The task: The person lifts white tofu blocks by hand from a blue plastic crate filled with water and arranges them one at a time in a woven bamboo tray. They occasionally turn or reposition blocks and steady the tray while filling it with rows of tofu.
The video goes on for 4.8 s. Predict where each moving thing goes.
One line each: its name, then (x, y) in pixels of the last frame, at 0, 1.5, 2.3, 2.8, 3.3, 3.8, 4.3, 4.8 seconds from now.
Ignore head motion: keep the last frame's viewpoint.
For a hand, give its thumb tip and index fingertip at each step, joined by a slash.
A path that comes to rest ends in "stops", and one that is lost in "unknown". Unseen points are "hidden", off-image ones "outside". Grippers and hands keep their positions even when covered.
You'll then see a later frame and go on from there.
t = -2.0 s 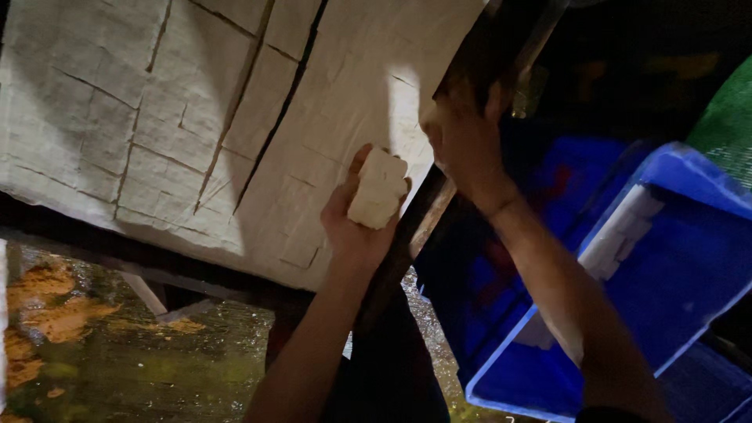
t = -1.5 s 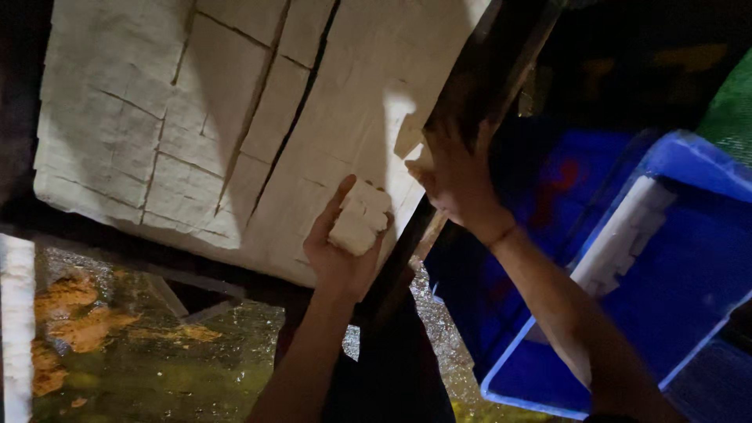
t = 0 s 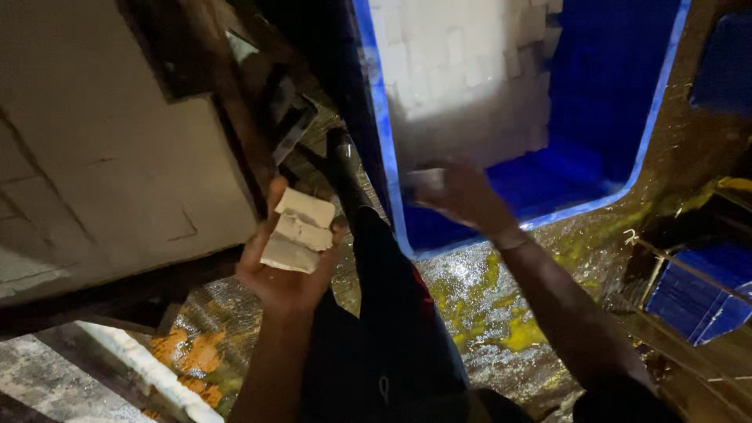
stack of white tofu blocks: hidden (175, 129) (206, 157) (234, 200) (222, 238) (142, 278) (158, 292) (248, 276)
white tofu block: hidden hidden hidden hidden hidden (267, 205) (282, 234) (494, 187)
left hand: (258, 230)/(283, 184) (174, 239)/(128, 233) (190, 234)/(150, 227) (187, 236)/(149, 230) (204, 232)/(217, 204) (133, 282)/(145, 238) (141, 296)/(154, 254) (210, 278)/(237, 234)
right hand: (407, 198)/(406, 184) (271, 169)/(260, 130) (243, 171)/(215, 130) (263, 211)/(238, 158) (247, 243)/(232, 186) (264, 225)/(263, 204) (285, 256)/(279, 230) (476, 207)/(479, 178)

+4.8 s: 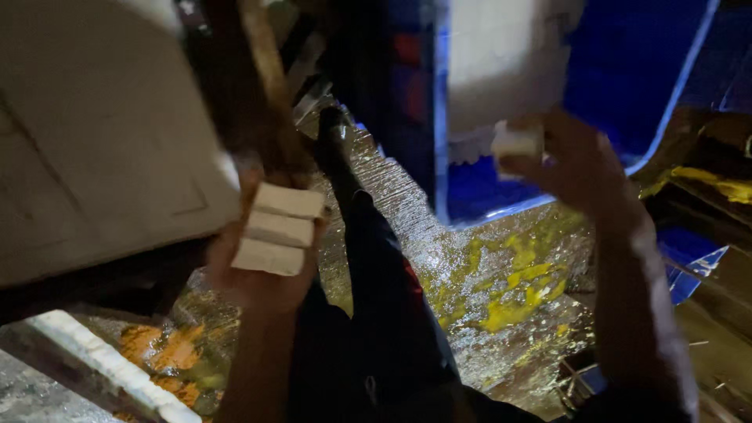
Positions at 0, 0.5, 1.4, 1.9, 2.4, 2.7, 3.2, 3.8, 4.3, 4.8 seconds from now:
stack of white tofu blocks: (280, 229) (540, 144) hidden hidden hidden hidden hidden hidden hidden hidden
left hand: (229, 235)/(259, 186) (511, 137)/(522, 103) (505, 159)/(499, 118) (164, 255)/(148, 236) (151, 257)/(124, 249) (138, 245)/(93, 238) (109, 226)/(62, 225) (158, 209)/(120, 206) (161, 210)/(130, 208) (128, 179)/(95, 172)
right hand: (500, 167)/(501, 138) (552, 127)/(549, 102) outside unknown

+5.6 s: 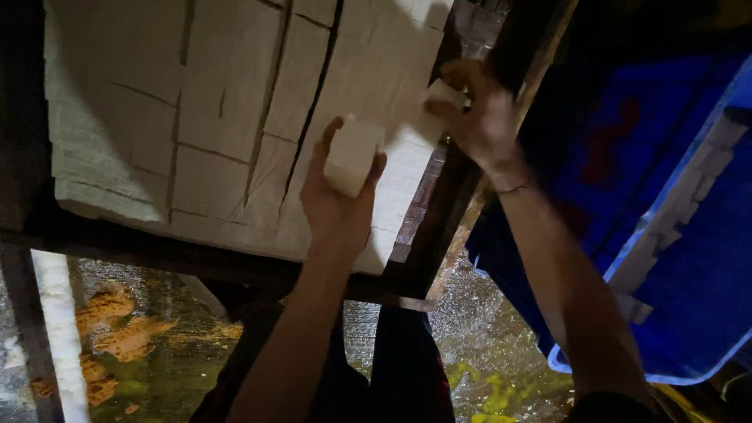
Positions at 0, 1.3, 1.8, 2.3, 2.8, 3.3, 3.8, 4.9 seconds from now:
stack of white tofu blocks: (353, 155) (336, 223) (502, 286) (586, 296) (516, 260) (561, 258) (552, 263) hidden
stack of white tofu blocks: (444, 101) (454, 248) (505, 259) hidden hidden hidden hidden hidden
stack of white tofu blocks: hidden (404, 198) (404, 198) (404, 198) (404, 198) (404, 198) (404, 198) (384, 186)
left hand: (314, 146)/(338, 120) (312, 212)/(329, 192) (479, 271)/(506, 265) (573, 260)/(591, 253) (541, 319)/(559, 278) (578, 312)/(598, 300) (499, 272)/(509, 258) (271, 237)/(252, 215)
right hand: (429, 103)/(438, 78) (457, 267)/(453, 210) (484, 272)/(489, 247) (582, 319)/(591, 270) (523, 274)/(528, 256) (557, 261)/(551, 247) (562, 279)/(564, 256) (376, 183)/(388, 154)

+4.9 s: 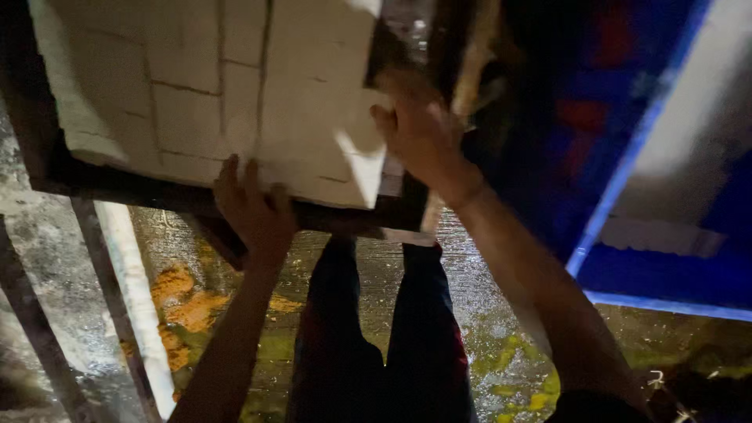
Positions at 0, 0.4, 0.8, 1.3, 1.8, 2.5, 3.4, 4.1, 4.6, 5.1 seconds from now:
stack of white tofu blocks: (376, 108) (388, 121) (377, 154) (372, 181) (303, 197) (447, 216) (630, 211) hidden hidden hidden
left hand: (280, 182)/(258, 159) (294, 185)/(272, 162) (296, 186)/(278, 165) (326, 201)/(315, 177) (277, 190)/(297, 165) (415, 189)/(456, 161) (617, 208)/(599, 206) (271, 173)/(242, 149) (273, 194)/(244, 174) (270, 194)/(244, 175)
right hand: (369, 106)/(378, 73) (377, 132)/(387, 100) (363, 175)/(377, 131) (358, 209)/(376, 159) (367, 209)/(368, 188) (427, 251)/(459, 183) (651, 210)/(636, 201) outside outside outside

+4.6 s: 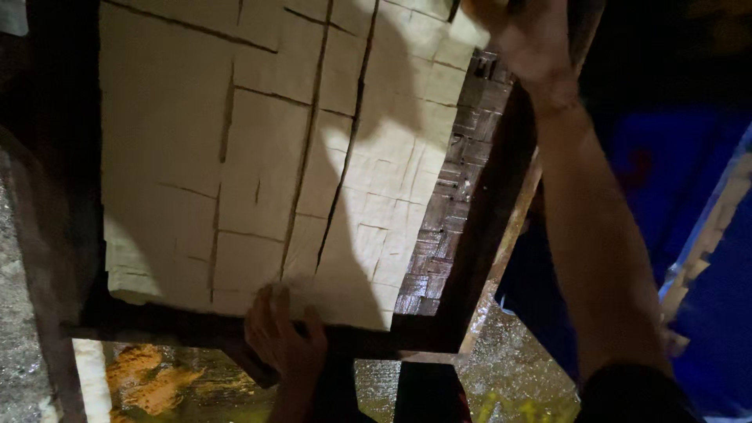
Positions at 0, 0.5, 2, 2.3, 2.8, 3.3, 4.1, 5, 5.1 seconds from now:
stack of white tofu blocks: (472, 26) (456, 69) hidden hidden hidden hidden hidden hidden hidden
stack of white tofu blocks: hidden hidden hidden hidden (451, 122) (439, 171) (399, 226) (339, 262) (337, 261)
left hand: (306, 305)/(281, 289) (303, 305)/(279, 289) (276, 296)/(257, 276) (285, 292)/(265, 273) (320, 294)/(295, 277) (321, 295)/(297, 279) (364, 215)/(378, 192) (307, 261)/(323, 237) (309, 261)/(323, 235)
right hand: (461, 16)/outside (436, 87)/(438, 40) (639, 318)/(626, 297) (587, 214)/(598, 188) (445, 129)/(453, 106) (426, 196)/(420, 157) (425, 237)/(420, 188) (388, 264)/(396, 224) (389, 271)/(389, 238)

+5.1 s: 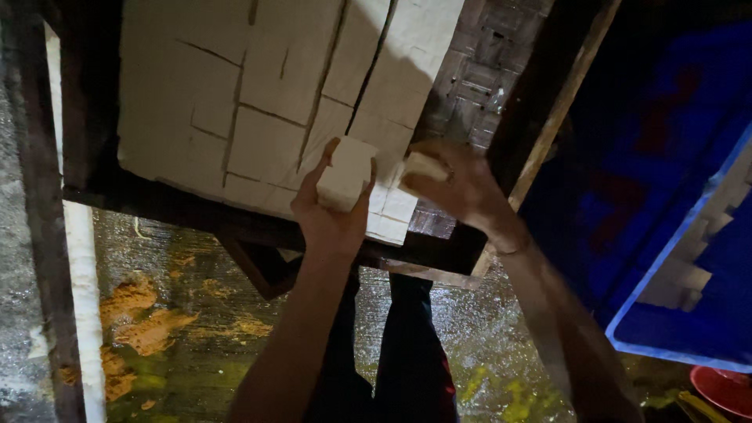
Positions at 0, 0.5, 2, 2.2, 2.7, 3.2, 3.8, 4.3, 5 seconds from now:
stack of white tofu blocks: (347, 174) (338, 185) (630, 229) (577, 217) (660, 247) hidden hidden hidden hidden
stack of white tofu blocks: (424, 169) (397, 197) hidden hidden hidden hidden hidden hidden hidden
white tofu block: (391, 231) (391, 231) (391, 231) (391, 231) (391, 231) (391, 231) (388, 228) (564, 303) (609, 251)
left hand: (318, 165)/(335, 142) (316, 178)/(331, 147) (626, 190)/(619, 183) (660, 204)/(650, 169) (358, 207)/(344, 176) (313, 194)/(288, 167) (315, 199)/(294, 174) (286, 206)/(266, 182) (217, 215)/(206, 196)
right hand: (401, 186)/(403, 157) (393, 218)/(395, 177) (621, 250)/(625, 225) (572, 218)/(590, 205) (694, 237)/(713, 218) (393, 207)/(399, 179) (381, 235)/(417, 213) (543, 300)/(547, 264) (614, 264)/(615, 263)

